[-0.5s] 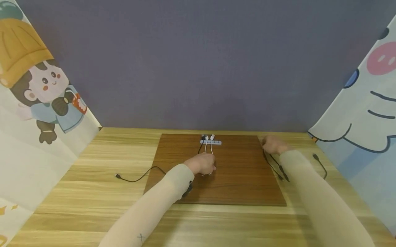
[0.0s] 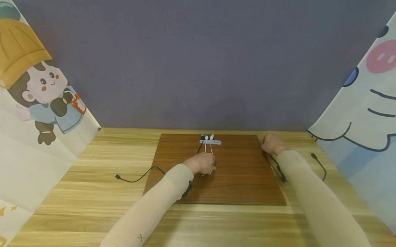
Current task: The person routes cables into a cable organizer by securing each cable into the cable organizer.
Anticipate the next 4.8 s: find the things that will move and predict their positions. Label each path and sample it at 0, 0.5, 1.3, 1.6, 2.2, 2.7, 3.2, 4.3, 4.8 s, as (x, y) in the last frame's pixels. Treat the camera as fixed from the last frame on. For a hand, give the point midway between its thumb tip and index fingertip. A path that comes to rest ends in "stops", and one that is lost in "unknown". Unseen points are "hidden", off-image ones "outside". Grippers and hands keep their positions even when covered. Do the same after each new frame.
short black cable: (271, 165) (269, 162) (270, 163) (270, 163) (261, 163) (252, 160) (243, 159) (225, 158) (225, 156)
left hand: (217, 169) (216, 169) (217, 169) (217, 169) (215, 168) (215, 164) (227, 159) (227, 161) (223, 166)

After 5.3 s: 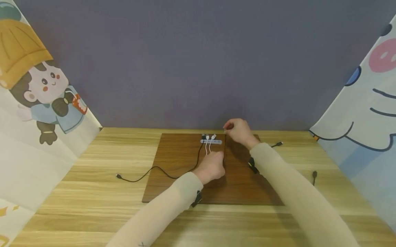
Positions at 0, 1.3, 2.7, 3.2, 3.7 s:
short black cable: (225, 152) (217, 148) stops
right hand: (226, 130) (217, 134) (217, 136) (219, 136) (222, 135)

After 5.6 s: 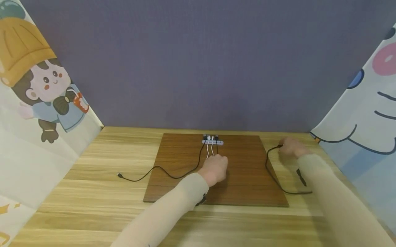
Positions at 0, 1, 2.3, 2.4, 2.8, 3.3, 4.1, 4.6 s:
long black cable: (283, 190) (285, 196) (266, 190) (266, 190) (264, 188) (253, 190) (248, 187) (246, 187)
left hand: (224, 172) (223, 173) (239, 168) (241, 168) (243, 166) (236, 169) (233, 173) (231, 171)
right hand: (285, 147) (286, 151) (252, 143) (250, 143) (243, 142) (240, 140) (232, 133) (227, 133)

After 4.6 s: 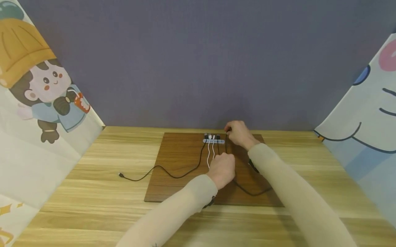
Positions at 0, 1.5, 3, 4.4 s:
left hand: (232, 170) (232, 171) (234, 176) (221, 173)
right hand: (229, 132) (223, 135) (224, 136) (224, 150)

